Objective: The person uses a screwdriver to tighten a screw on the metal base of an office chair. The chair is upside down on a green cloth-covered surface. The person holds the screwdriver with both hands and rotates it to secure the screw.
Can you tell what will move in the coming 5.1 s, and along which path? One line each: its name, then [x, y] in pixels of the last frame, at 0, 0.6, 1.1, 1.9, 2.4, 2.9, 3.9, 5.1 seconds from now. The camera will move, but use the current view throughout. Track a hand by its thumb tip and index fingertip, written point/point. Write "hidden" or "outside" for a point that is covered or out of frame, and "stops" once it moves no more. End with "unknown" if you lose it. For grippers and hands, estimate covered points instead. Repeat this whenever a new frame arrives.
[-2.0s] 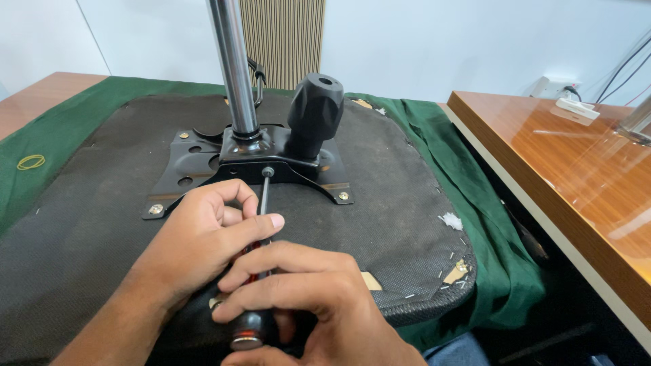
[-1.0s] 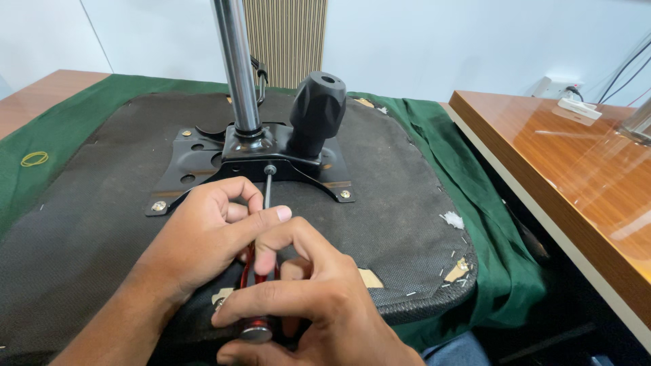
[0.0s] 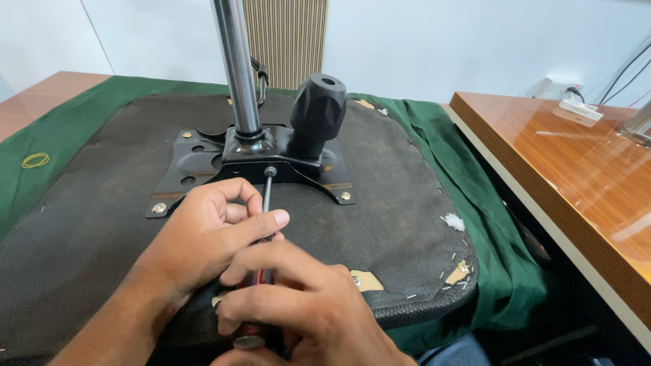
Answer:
red and black screwdriver: [259, 272] [254, 271] [256, 269] [259, 272] [261, 269] [266, 269] [269, 265] [289, 245]
left hand: [281, 210]/[262, 222] [278, 215]/[259, 221] [277, 207]/[258, 216] [283, 213]/[260, 225] [277, 209]/[266, 218] [279, 209]/[268, 217] [275, 209]/[266, 215] [270, 192]/[269, 213]
right hand: [217, 364]/[236, 326] [235, 362]/[220, 335] [223, 359]/[224, 319] [268, 352]/[231, 324] [261, 357]/[225, 334] [239, 353]/[240, 316] [235, 362]/[237, 316] [268, 332]/[269, 267]

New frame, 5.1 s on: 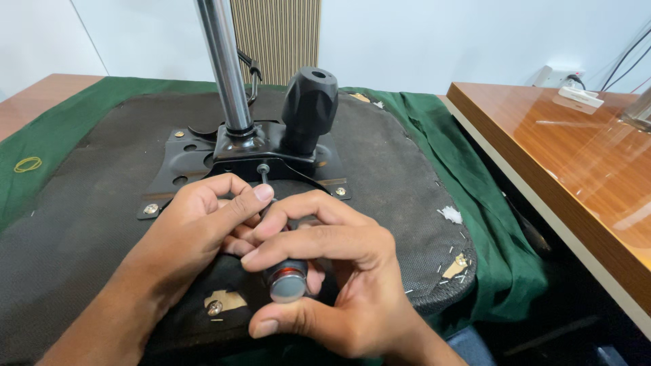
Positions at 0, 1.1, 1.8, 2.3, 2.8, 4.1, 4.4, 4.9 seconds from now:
red and black screwdriver: [280, 242] [269, 243] [252, 261] [252, 259] [249, 251] [283, 218] [323, 208] [343, 178]
left hand: [260, 189]/[261, 210] [260, 197]/[283, 199] [256, 192]/[275, 207] [257, 195]/[276, 205] [248, 193]/[270, 202] [244, 183]/[260, 172] [179, 168]/[174, 151] [224, 82]/[237, 74]
right hand: [256, 331]/[256, 264] [228, 341]/[252, 258] [228, 362]/[197, 337] [248, 352]/[214, 327] [240, 329]/[206, 302] [255, 229]/[266, 221] [318, 224]/[323, 200] [366, 160]/[374, 148]

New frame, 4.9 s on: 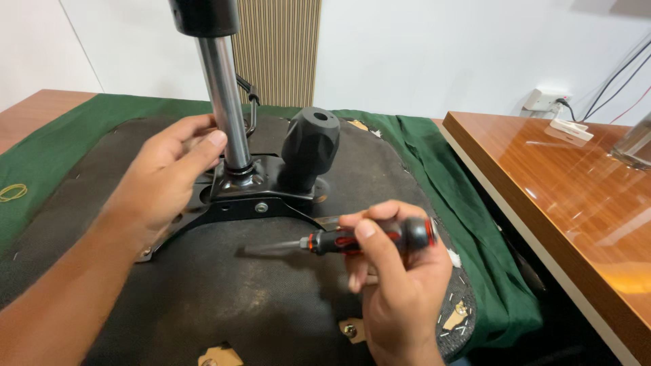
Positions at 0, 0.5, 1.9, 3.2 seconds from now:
red and black screwdriver: [344, 241] [397, 248] [389, 263] [360, 299]
small silver screw: [261, 207] [261, 205] [274, 211] [255, 226]
left hand: [223, 135]/[236, 122] [207, 79]/[248, 122] [224, 77]/[248, 120] [152, 215]/[165, 194]
right hand: [368, 225]/[376, 210] [417, 181]/[393, 183] [363, 196]/[348, 201] [322, 247]/[320, 239]

